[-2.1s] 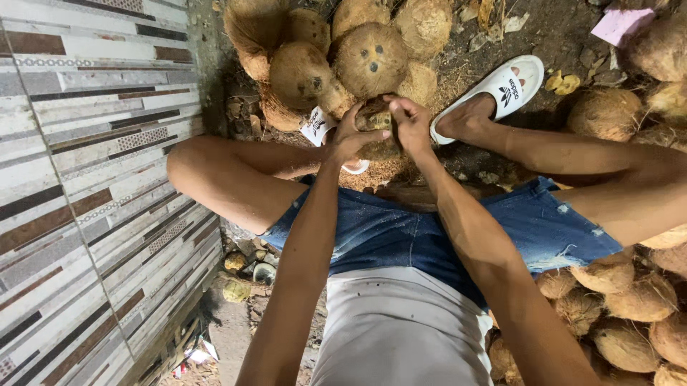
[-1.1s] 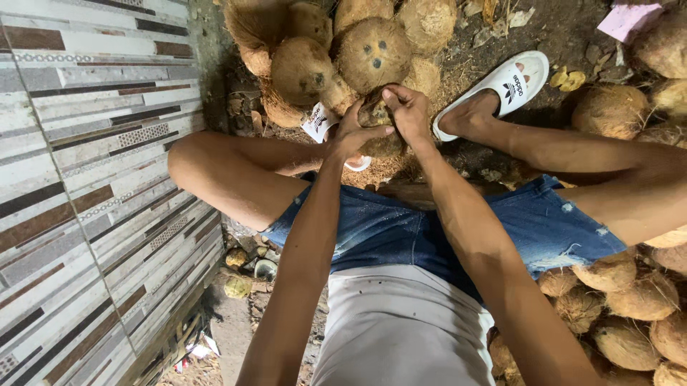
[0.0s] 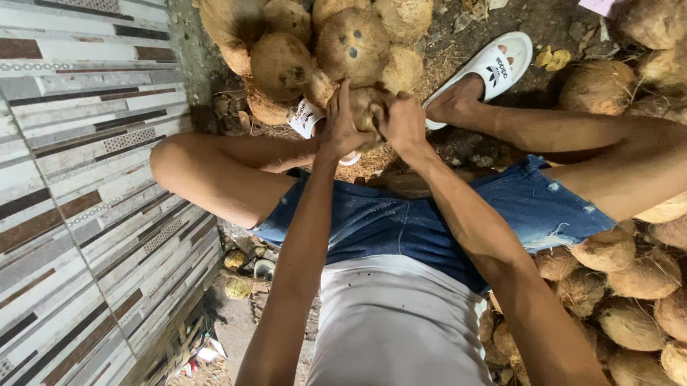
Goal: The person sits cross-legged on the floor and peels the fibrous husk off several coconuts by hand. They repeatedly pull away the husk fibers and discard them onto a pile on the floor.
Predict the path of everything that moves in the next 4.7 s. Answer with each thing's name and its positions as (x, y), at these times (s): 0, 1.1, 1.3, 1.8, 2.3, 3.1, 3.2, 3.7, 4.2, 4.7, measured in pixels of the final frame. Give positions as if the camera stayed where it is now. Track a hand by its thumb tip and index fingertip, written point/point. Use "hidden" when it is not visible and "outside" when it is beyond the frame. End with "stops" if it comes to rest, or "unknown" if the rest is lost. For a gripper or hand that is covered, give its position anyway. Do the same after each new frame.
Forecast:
left hand: (382, 142)/(349, 80) (383, 149)/(356, 88) (384, 156)/(356, 91) (374, 158)/(360, 96) (383, 158)/(359, 94) (376, 152)/(360, 96) (370, 149)/(360, 98) stops
right hand: (377, 115)/(386, 110) (382, 135)/(373, 116) (384, 138)/(375, 122) (386, 139)/(369, 129) (371, 139)/(367, 130) (363, 145)/(366, 133) (364, 142)/(368, 134) (364, 124)/(380, 132) (368, 125)/(387, 147) (375, 132)/(381, 145)

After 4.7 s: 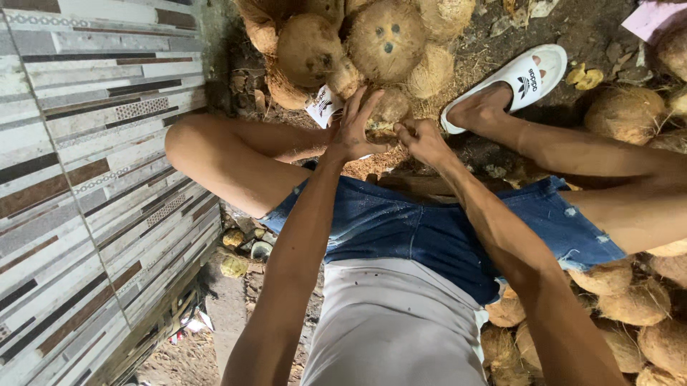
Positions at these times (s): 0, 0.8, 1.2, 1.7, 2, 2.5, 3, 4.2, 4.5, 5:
small brown scrap of husk: hidden (409, 109) (427, 110) (445, 98) (444, 84) (464, 9) hidden hidden hidden hidden
left hand: (391, 148)/(384, 91) (395, 144)/(378, 89) (390, 143)/(375, 89) (390, 143)/(376, 86) (391, 138)/(376, 83) (388, 139)/(375, 85) (390, 128)/(374, 82) (386, 126)/(366, 82) (397, 130)/(372, 81) (385, 98)/(356, 93)
right hand: (398, 131)/(402, 145) (400, 114)/(405, 123) (420, 120)/(421, 113) (435, 98)/(433, 93) (444, 94)/(441, 84) (458, 2)/outside outside unknown

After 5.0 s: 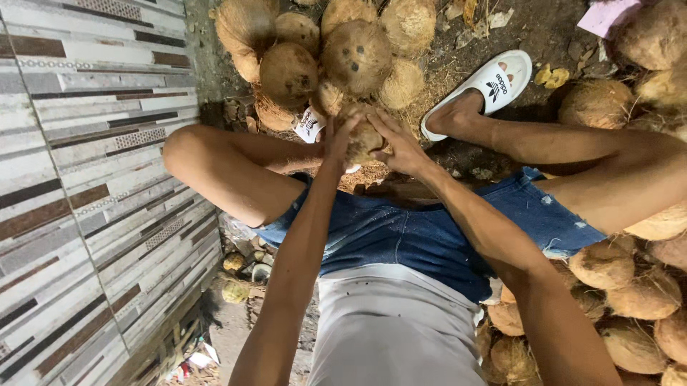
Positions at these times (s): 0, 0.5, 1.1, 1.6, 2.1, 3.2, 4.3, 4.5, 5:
small partly husked coconut: (360, 134) (354, 126) (358, 126) (365, 126) (372, 125) (370, 128) (368, 125) (368, 125) (379, 127)
left hand: (364, 111)/(340, 110) (335, 94)/(328, 113) (352, 103)/(342, 103) (384, 135)/(348, 107) (390, 145)/(366, 98) (389, 146)/(368, 103) (376, 119)/(350, 100) (379, 115)/(353, 103) (412, 111)/(373, 89)
right hand: (369, 156)/(367, 114) (357, 125)/(358, 104) (363, 113)/(367, 119) (379, 100)/(377, 100) (372, 130)/(365, 107) (366, 139)/(368, 120) (380, 131)/(385, 127) (382, 146)/(393, 132) (423, 139)/(426, 133)

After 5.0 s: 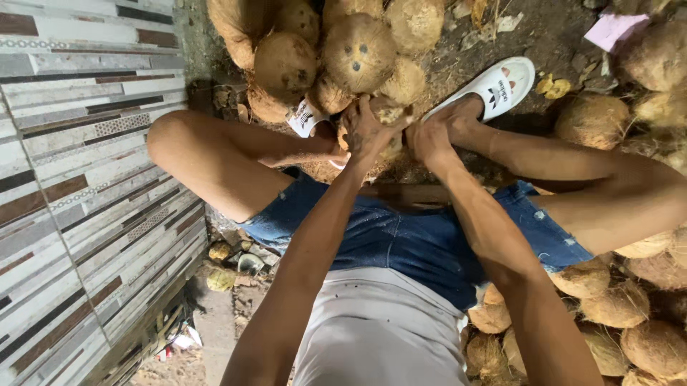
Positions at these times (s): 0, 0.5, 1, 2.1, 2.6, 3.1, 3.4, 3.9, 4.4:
small partly husked coconut: (375, 125) (366, 125) (360, 121) (357, 121) (358, 120) (361, 118) (351, 112) stops
pale tuft of husk fibers: hidden hidden (379, 141) (376, 141) (374, 143) (371, 159) (376, 142) (382, 131) (422, 18)
left hand: (411, 116)/(372, 88) (378, 110)/(355, 98) (382, 113)/(345, 96) (384, 127)/(339, 91) (380, 123)/(332, 89) (375, 129)/(338, 86) (371, 126)/(337, 82) stops
right hand: (418, 139)/(421, 133) (388, 145)/(402, 150) (372, 145)/(375, 148) (365, 155)/(372, 168) (364, 165)/(374, 172) (365, 172)/(370, 174) (375, 172)/(380, 174) (373, 142)/(383, 142) (420, 30)/(420, 31)

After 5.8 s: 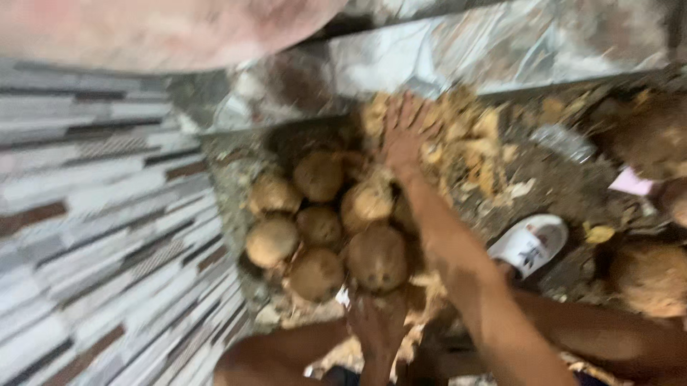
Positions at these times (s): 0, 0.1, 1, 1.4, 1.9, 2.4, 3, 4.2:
small partly husked coconut: (381, 309) (379, 307) (343, 275) (317, 204) (332, 205) (333, 218) (325, 218) (325, 218)
left hand: (410, 321)/(372, 288) (402, 306)/(373, 287) (360, 311)/(317, 273) (329, 249)/(296, 196) (343, 237)/(328, 199) (359, 258)/(341, 224) (428, 314)/(416, 292) (517, 254)/(517, 237)
right hand: (368, 152)/(394, 97) (367, 158)/(396, 98) (321, 330)/(340, 272) (294, 235)/(325, 198) (327, 235)/(348, 203) (344, 294)/(352, 256) (492, 350)/(494, 291) (631, 150)/outside

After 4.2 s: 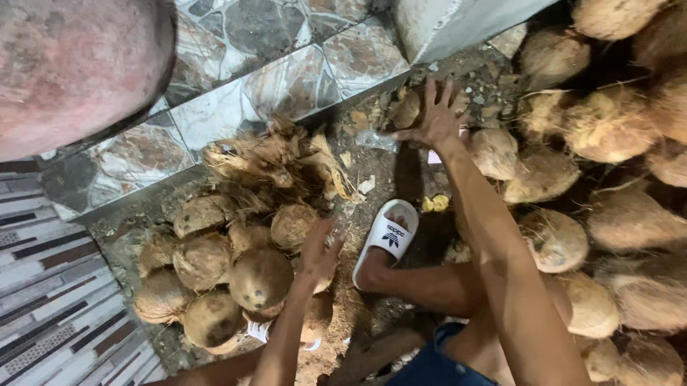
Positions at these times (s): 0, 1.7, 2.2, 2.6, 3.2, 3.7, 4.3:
dark brown shaggy coconut: (425, 109) (427, 109) (424, 130) (346, 234) (294, 347) (294, 332) (283, 338)
left hand: (339, 236)/(337, 223) (444, 116)/(407, 87) (369, 250)/(352, 238) (306, 291)/(289, 276) (299, 366)/(256, 331) (297, 346)/(266, 323) (290, 343)/(260, 316)
right hand: (391, 137)/(435, 79) (402, 102)/(416, 86) (419, 132)/(436, 110) (378, 208)/(363, 208) (291, 323)/(318, 305) (297, 310)/(311, 302) (297, 323)/(308, 306)

